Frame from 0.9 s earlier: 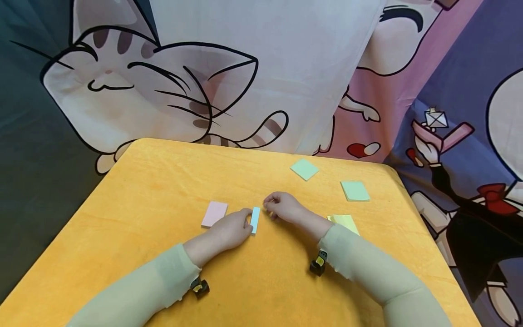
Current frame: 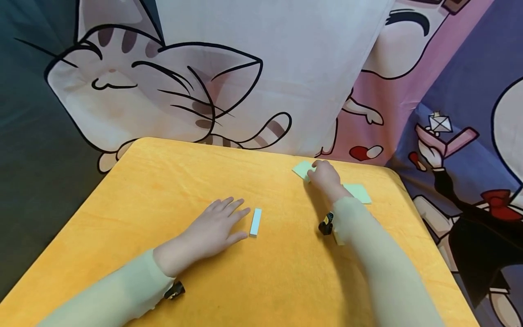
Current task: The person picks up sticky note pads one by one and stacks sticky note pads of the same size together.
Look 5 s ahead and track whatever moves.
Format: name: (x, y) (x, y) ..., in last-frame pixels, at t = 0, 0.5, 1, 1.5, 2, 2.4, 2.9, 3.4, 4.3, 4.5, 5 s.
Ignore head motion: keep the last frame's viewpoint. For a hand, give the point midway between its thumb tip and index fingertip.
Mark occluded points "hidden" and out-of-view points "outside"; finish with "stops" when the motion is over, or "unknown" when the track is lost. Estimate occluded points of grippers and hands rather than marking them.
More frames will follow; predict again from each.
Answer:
green square sticky note pad: (305, 170) (305, 170) (306, 169) (307, 170) (302, 171) (293, 189) (287, 220) (288, 226) stops
right hand: (312, 169) (313, 176) (314, 174) (318, 169) (312, 166) (302, 182) (294, 210) (294, 216) stops

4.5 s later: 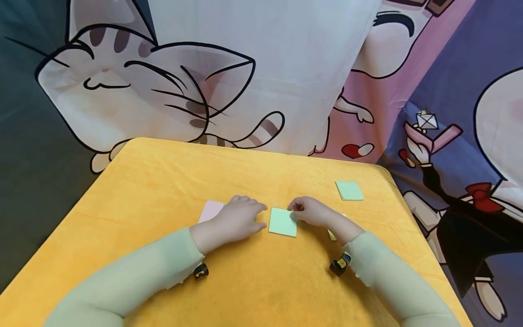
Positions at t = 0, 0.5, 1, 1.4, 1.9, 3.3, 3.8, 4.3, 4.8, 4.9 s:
left hand: (265, 218) (270, 230) (271, 226) (270, 220) (270, 217) (272, 218) (279, 223) (275, 232) (273, 228) (273, 227)

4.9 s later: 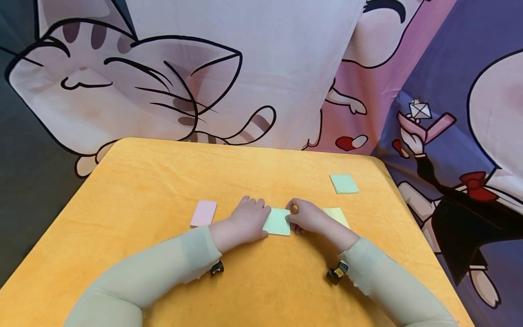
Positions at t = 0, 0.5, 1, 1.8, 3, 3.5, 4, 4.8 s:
right hand: (285, 216) (285, 216) (285, 216) (285, 213) (328, 181) (348, 184) (347, 182) (354, 181)

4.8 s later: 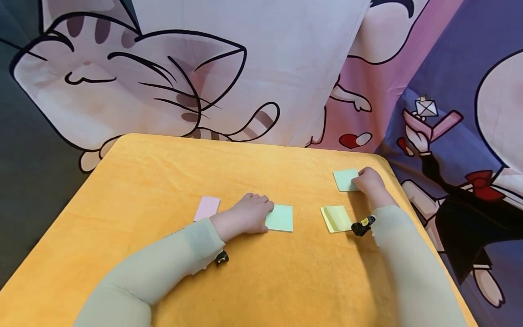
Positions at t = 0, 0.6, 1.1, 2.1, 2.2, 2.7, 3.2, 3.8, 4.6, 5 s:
green square sticky note pad: (347, 181) (348, 179) (326, 184) (298, 187) stops
right hand: (357, 179) (359, 176) (336, 185) (307, 186) (307, 185) (302, 180) (305, 181) (307, 181) (310, 180) (312, 177)

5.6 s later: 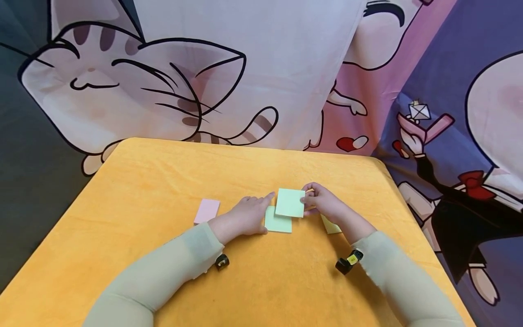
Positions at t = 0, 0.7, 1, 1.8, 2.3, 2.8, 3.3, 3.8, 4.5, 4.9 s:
green square sticky note pad: (290, 203) (282, 216) stops
right hand: (302, 196) (292, 209) (289, 210) stops

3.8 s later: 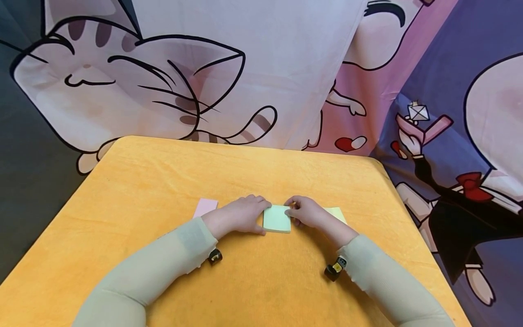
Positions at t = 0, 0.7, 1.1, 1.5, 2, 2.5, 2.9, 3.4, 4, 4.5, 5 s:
right hand: (285, 211) (285, 211) (285, 211) (285, 211) (287, 206) (311, 193) (329, 198) (337, 216) (335, 219) (338, 212) (335, 203)

